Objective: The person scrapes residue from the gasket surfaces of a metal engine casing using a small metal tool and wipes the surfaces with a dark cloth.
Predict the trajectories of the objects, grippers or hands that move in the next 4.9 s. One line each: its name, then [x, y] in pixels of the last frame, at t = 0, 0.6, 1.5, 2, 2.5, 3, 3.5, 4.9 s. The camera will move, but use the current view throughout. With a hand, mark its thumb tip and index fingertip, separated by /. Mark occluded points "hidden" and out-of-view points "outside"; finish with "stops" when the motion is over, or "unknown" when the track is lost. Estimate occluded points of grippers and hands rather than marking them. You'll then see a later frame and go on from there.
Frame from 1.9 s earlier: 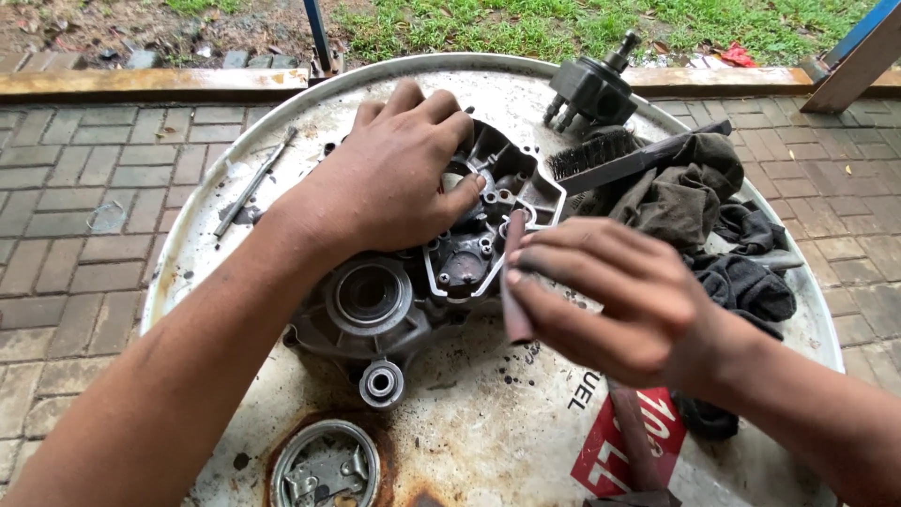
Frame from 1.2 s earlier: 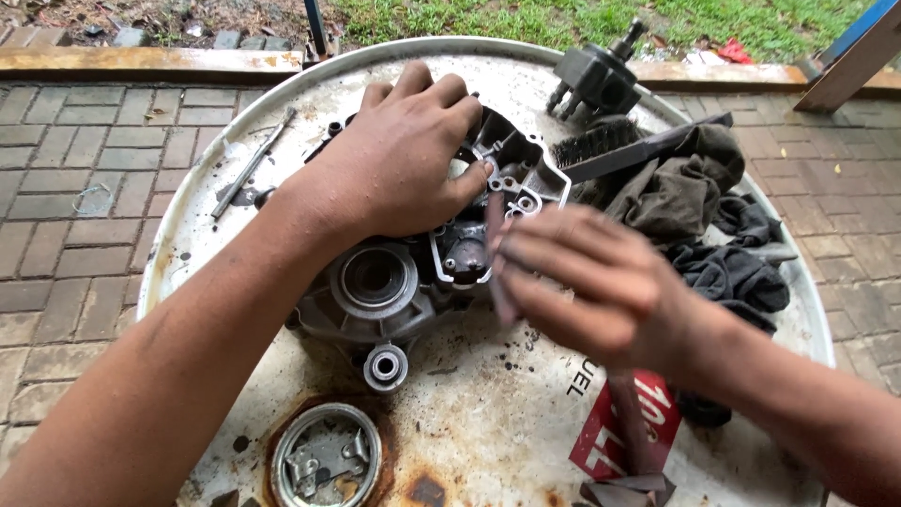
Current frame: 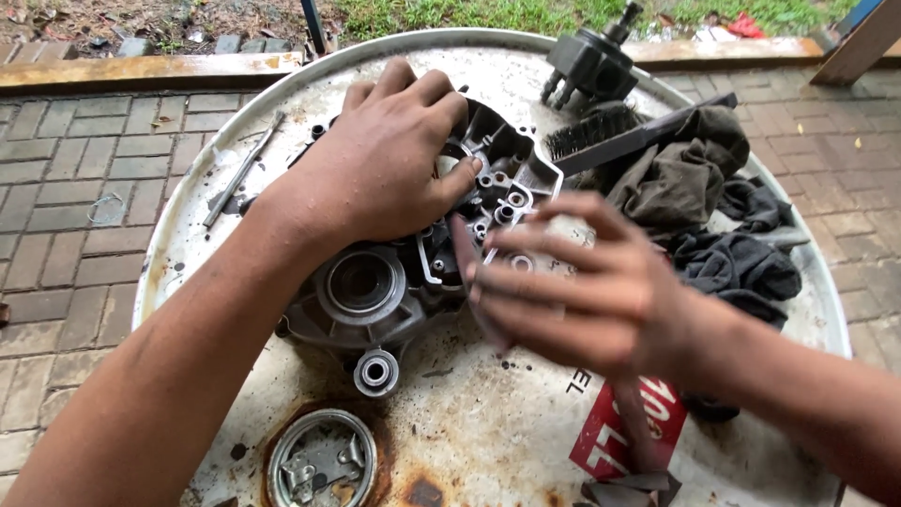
gray metal engine casing: [411, 239] [404, 243] [403, 233] [403, 235] [463, 261] [466, 264] [453, 267] [457, 278]
folded reddish-brown sandpaper strip: [474, 282] [492, 246] [531, 229] [602, 192] [638, 237] [611, 277] [542, 235] [520, 259]
left hand: [486, 168]/[453, 136] [474, 149]/[451, 131] [459, 133]/[432, 52] [414, 115]/[384, 126] [401, 155]/[401, 201] [429, 146]/[384, 196] [480, 124]/[430, 89] [479, 159]/[449, 126]
right hand: [471, 303]/[474, 303] [489, 260]/[487, 247] [545, 237]/[537, 220] [621, 187]/[618, 188] [653, 228]/[671, 246] [639, 262]/[597, 256] [567, 247]/[532, 226] [488, 277]/[522, 267]

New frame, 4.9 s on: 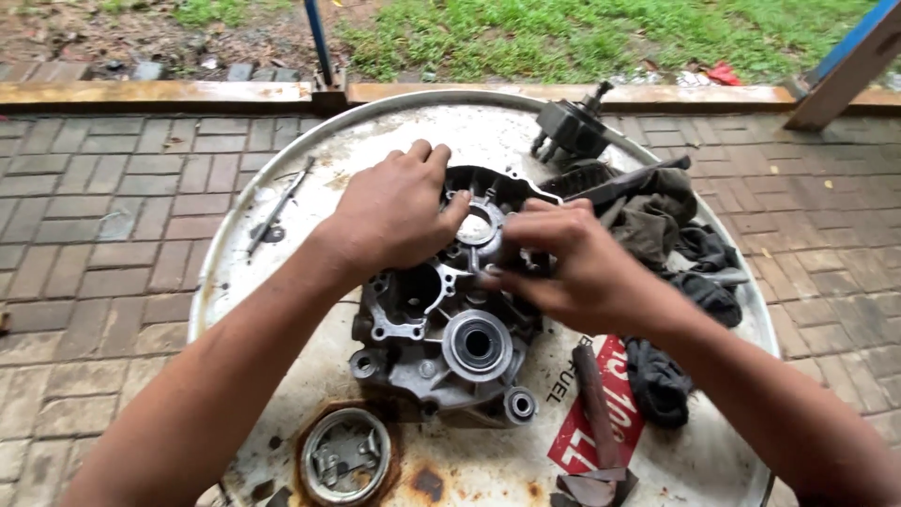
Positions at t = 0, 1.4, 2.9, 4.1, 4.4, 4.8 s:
folded reddish-brown sandpaper strip: [504, 276] [508, 323] [481, 296] [443, 271] [457, 273] [470, 282]
left hand: [473, 194]/[450, 164] [475, 203]/[450, 162] [473, 205]/[449, 165] [459, 205]/[436, 176] stops
right hand: [478, 290]/[505, 282] [511, 332]/[523, 322] [484, 302]/[519, 294] [436, 275]/[456, 270] [449, 278]/[466, 274] [473, 285]/[493, 281]

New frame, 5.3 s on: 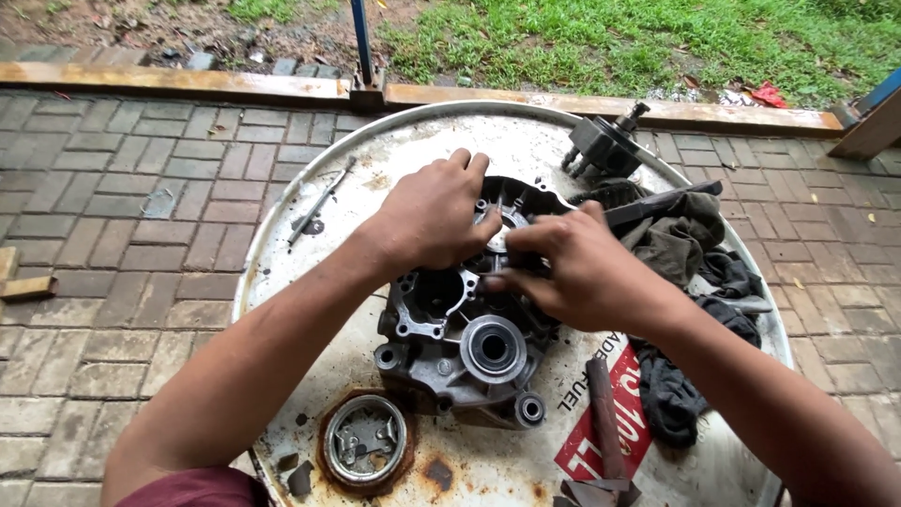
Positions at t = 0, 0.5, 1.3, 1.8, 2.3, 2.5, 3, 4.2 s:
folded reddish-brown sandpaper strip: [496, 280] [472, 267] [476, 276] [493, 278] [499, 287] [477, 276] [507, 289] [639, 315]
left hand: [494, 211]/[480, 183] [497, 212]/[476, 184] [489, 214]/[471, 186] [495, 213]/[472, 190] [504, 213]/[479, 190] [505, 217]/[480, 187] [505, 213]/[481, 186] [532, 240]/[489, 178]
right hand: [494, 286]/[515, 285] [503, 289]/[526, 292] [472, 276]/[489, 275] [496, 287]/[512, 286] [490, 294]/[519, 292] [473, 278]/[464, 252] [506, 305]/[540, 301] [622, 323]/[630, 292]

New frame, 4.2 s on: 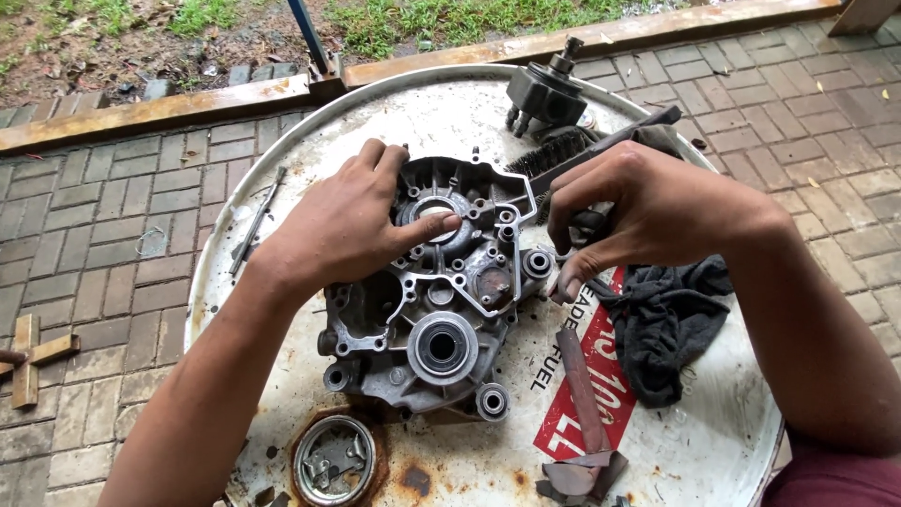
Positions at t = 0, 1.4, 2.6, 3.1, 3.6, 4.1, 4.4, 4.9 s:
folded reddish-brown sandpaper strip: [580, 282] [549, 271] [540, 283] [535, 282] [557, 316] [566, 301] [563, 297] [543, 289]
right hand: [562, 295]/[568, 258] [518, 281]/[509, 275] [523, 297]/[527, 305] [526, 284]/[533, 291] [520, 312]/[521, 309] [525, 276]/[537, 284] [526, 274]/[527, 281] [511, 291]/[527, 286]

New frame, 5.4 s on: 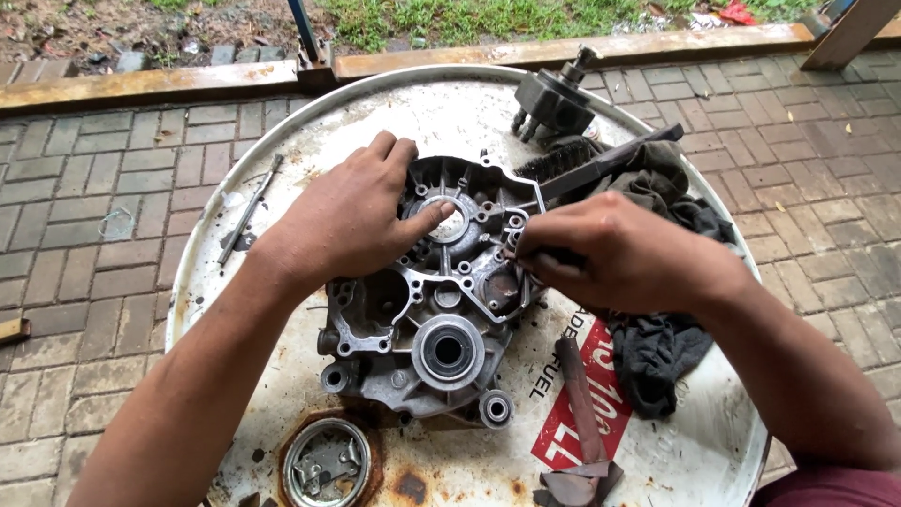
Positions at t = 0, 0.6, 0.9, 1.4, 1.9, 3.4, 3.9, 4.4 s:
folded reddish-brown sandpaper strip: [542, 263] [541, 268] [543, 274] [560, 289] [550, 293] [561, 289] [561, 292] [574, 333]
right hand: [527, 270]/[527, 272] [527, 272]/[535, 280] [523, 277]/[529, 283] [522, 279]/[522, 270] [520, 288]/[530, 291] [525, 273]/[535, 269] [522, 277]/[536, 272] [527, 319]/[540, 316]

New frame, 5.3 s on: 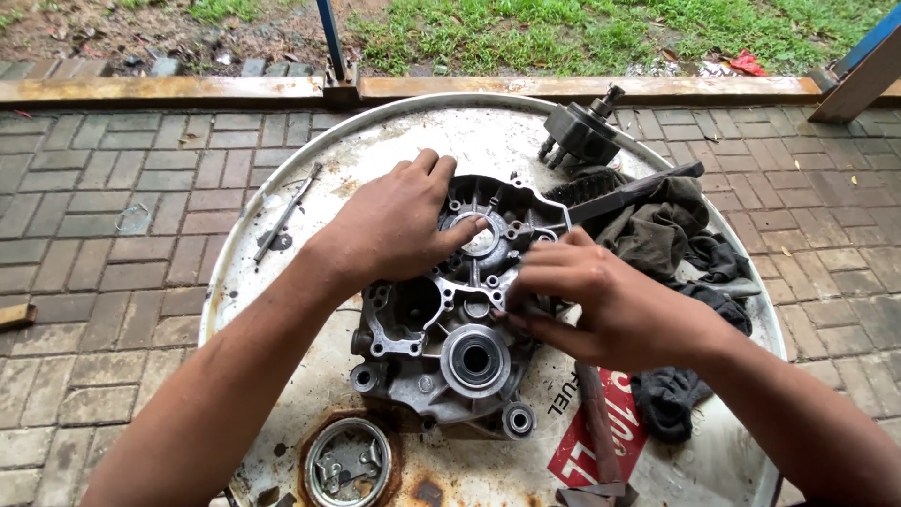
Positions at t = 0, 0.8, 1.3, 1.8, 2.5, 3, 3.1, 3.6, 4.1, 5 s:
folded reddish-brown sandpaper strip: [542, 321] [537, 313] [519, 301] [496, 271] [487, 268] [498, 280] [511, 283] [493, 273] [486, 259] [483, 275]
right hand: [508, 328]/[517, 315] [502, 281]/[508, 274] [498, 296]/[505, 287] [489, 287]/[498, 283] [479, 282]/[493, 281] [489, 293]/[507, 292] [503, 300]/[517, 297] [486, 281]/[498, 280] [485, 269]/[489, 266] [479, 281]/[497, 286]

